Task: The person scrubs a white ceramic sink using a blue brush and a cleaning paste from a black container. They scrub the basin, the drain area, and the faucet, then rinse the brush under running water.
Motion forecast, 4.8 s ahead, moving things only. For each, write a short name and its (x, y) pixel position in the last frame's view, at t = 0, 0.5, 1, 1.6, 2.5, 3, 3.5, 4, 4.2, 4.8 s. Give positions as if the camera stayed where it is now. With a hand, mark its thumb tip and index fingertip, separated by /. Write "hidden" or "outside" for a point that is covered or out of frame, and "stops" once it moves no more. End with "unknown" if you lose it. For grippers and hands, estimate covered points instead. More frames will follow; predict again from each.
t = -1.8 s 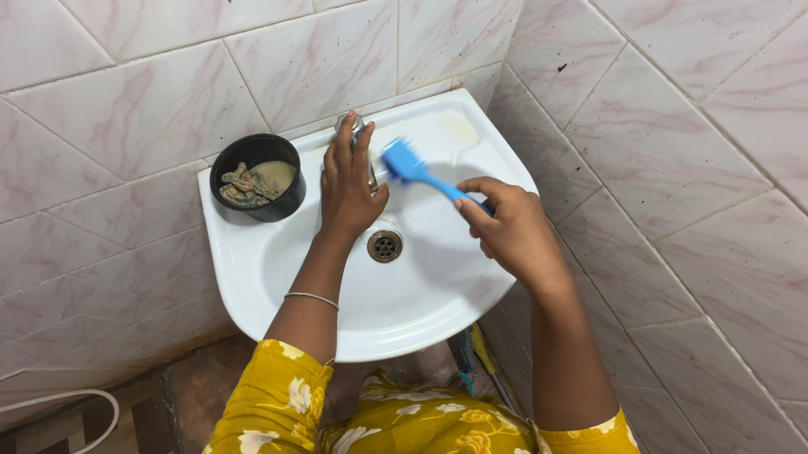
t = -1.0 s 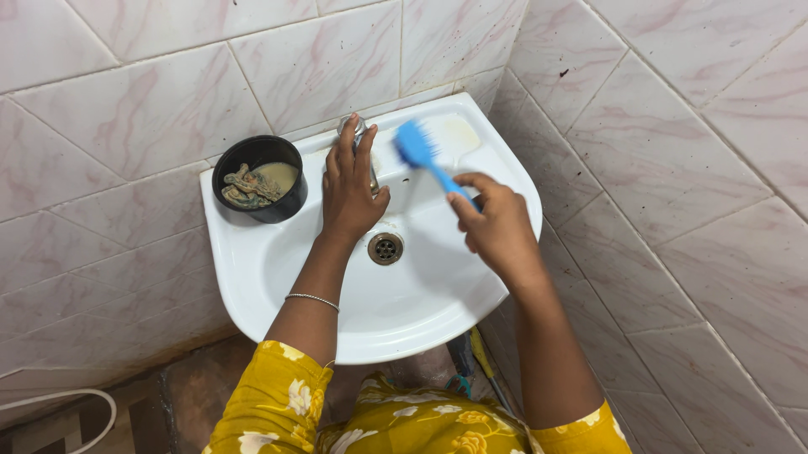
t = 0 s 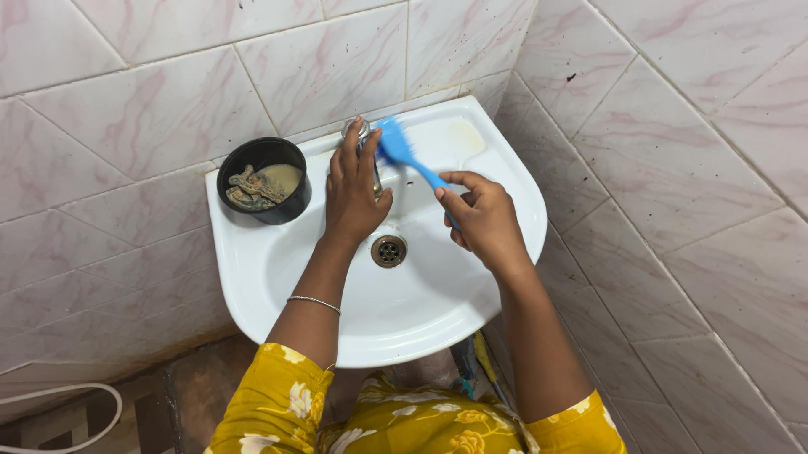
blue scrub brush: (420, 168) (473, 165) (440, 187) (450, 192) (510, 170) (491, 173) (495, 186) (486, 170) (478, 149) (478, 147)
left hand: (387, 194)/(376, 129) (387, 194)/(377, 130) (389, 193)/(377, 129) (390, 194)/(378, 130) (412, 203)/(420, 173) (413, 207)/(421, 177) (414, 207)/(421, 179) (414, 207)/(421, 184) stops
right hand: (439, 189)/(441, 180) (478, 190)/(480, 179) (476, 203)/(475, 197) (486, 208)/(484, 203) (525, 190)/(527, 177) (503, 196)/(507, 186) (513, 200)/(517, 190) (495, 200)/(503, 180) (480, 171)/(487, 159) (481, 165)/(486, 154)

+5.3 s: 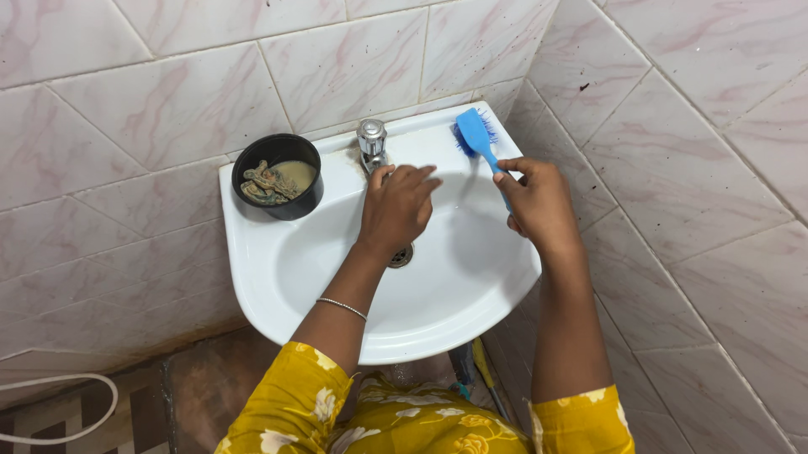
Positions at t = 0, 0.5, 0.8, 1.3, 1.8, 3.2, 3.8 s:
blue scrub brush: (489, 155) (438, 184) (442, 184) (440, 179) (440, 175) (504, 141) (498, 132)
black container of cleaning paste: (278, 177) (278, 177) (278, 177) (281, 175) (287, 169) (467, 122) (466, 116)
left hand: (427, 198)/(439, 181) (389, 174)/(381, 129) (395, 179)/(382, 132) (304, 195)/(244, 163) (314, 186)/(293, 200) (479, 160)/(460, 135) (478, 155)/(461, 133)
right hand: (494, 175)/(497, 167) (465, 206)/(462, 196) (467, 206)/(464, 194) (460, 200)/(459, 187) (462, 199)/(460, 185) (517, 149)/(519, 145) (516, 129)/(516, 141)

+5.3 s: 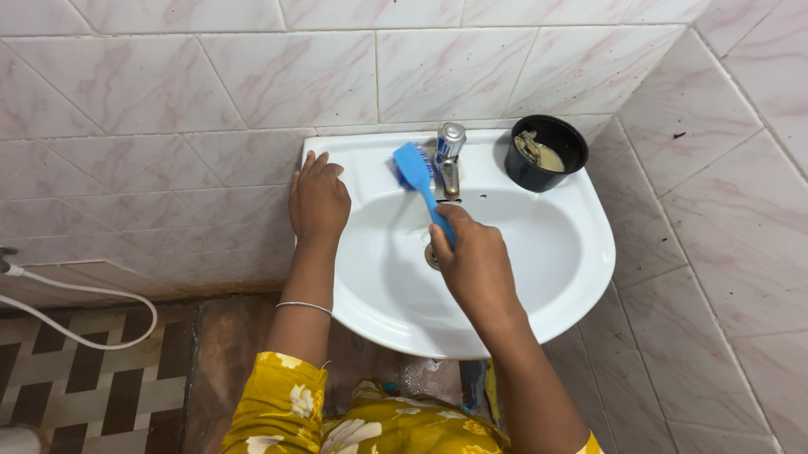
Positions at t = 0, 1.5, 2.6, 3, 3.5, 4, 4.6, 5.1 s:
blue scrub brush: (427, 194) (417, 183) (402, 179) (407, 177) (418, 184) (422, 177) (368, 220) (416, 205)
left hand: (334, 180)/(340, 172) (332, 161)/(328, 153) (329, 147)/(324, 144) (323, 146)/(320, 143) (322, 147)/(318, 144) (329, 155)/(317, 146) (315, 151)/(314, 147) (317, 151)/(316, 150)
right hand: (428, 227)/(433, 210) (412, 218)/(419, 196) (393, 215)/(404, 194) (400, 208)/(409, 190) (419, 214)/(426, 197) (419, 207)/(428, 188) (396, 247)/(392, 231) (435, 234)/(431, 218)

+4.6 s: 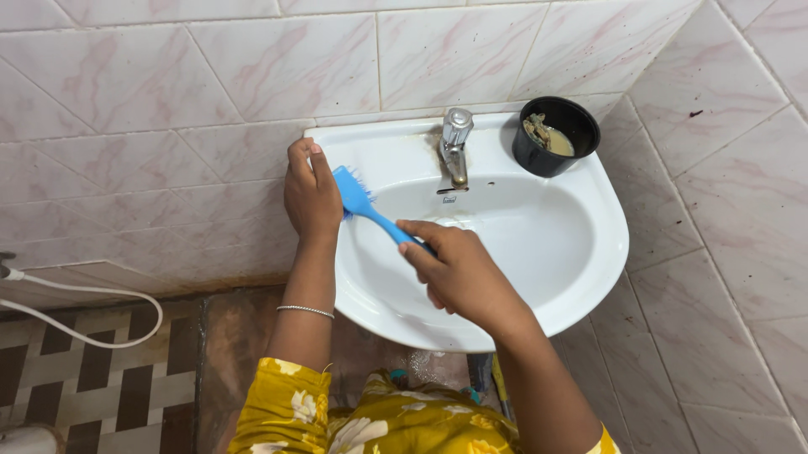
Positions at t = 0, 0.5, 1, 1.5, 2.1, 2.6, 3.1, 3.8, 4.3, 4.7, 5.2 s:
blue scrub brush: (376, 217) (425, 198) (437, 206) (429, 221) (411, 241) (418, 234) (441, 226) (393, 232) (399, 214) stops
left hand: (315, 147)/(313, 143) (317, 147)/(315, 145) (322, 149)/(317, 147) (334, 158)/(324, 150) (335, 160)/(325, 151) (334, 160)/(322, 149) (335, 160)/(323, 149) (301, 142)/(309, 134) (273, 144)/(301, 130) (270, 148)/(302, 130) (267, 151)/(295, 127)
right hand: (407, 243)/(401, 227) (447, 228)/(440, 212) (452, 239)/(446, 223) (458, 257)/(451, 240) (450, 260)/(454, 247) (448, 246)/(454, 234) (465, 242)/(470, 230) (434, 247)/(436, 237) (429, 240)/(432, 234) (424, 241)/(428, 234) (417, 240)/(423, 231)

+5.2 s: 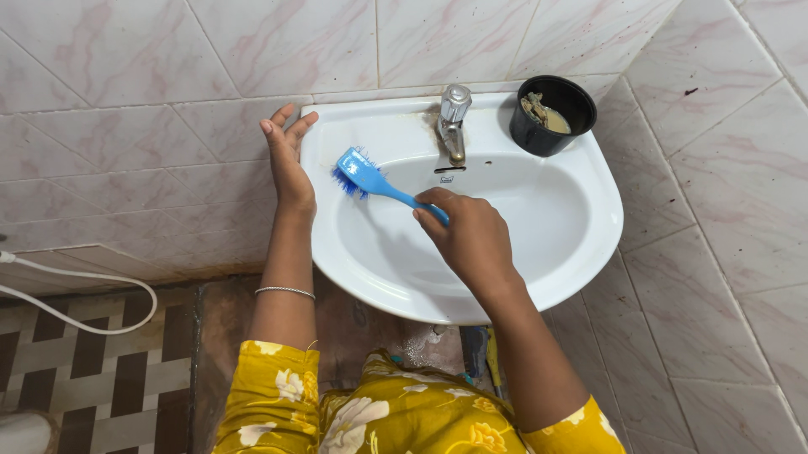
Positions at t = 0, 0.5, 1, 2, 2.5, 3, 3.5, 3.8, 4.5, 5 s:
blue scrub brush: (393, 192) (393, 209) (388, 229) (396, 227) (411, 237) (405, 237) (422, 238) (401, 236) (431, 239) (403, 240)
left hand: (263, 125)/(292, 104) (267, 125)/(292, 103) (266, 124)/(293, 102) (268, 120)/(288, 104) (277, 118)/(292, 103) (312, 124)/(300, 108) stops
right hand: (415, 216)/(421, 207) (420, 234)/(421, 221) (423, 248)/(419, 233) (433, 249)/(428, 233) (437, 251)/(435, 238) (441, 248)/(438, 240) (443, 245)/(440, 234) (435, 252)/(432, 245) (448, 250)/(446, 240) (445, 259)/(440, 249)

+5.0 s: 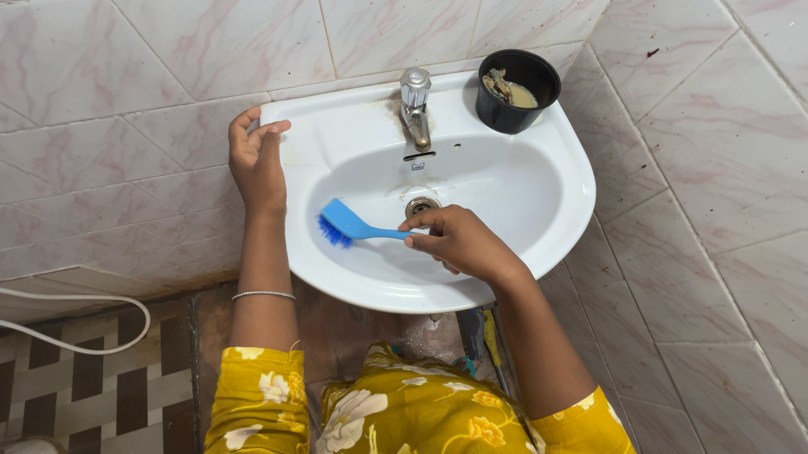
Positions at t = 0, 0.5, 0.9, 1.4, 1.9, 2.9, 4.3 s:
blue scrub brush: (376, 232) (382, 232) (378, 230) (385, 236) (421, 227) (382, 240) (430, 228)
right hand: (420, 246)/(415, 237) (418, 242)/(415, 232) (418, 245)/(415, 237) (427, 242)/(420, 232) (436, 232)/(432, 220) (425, 245)/(417, 239) (434, 231)/(433, 220)

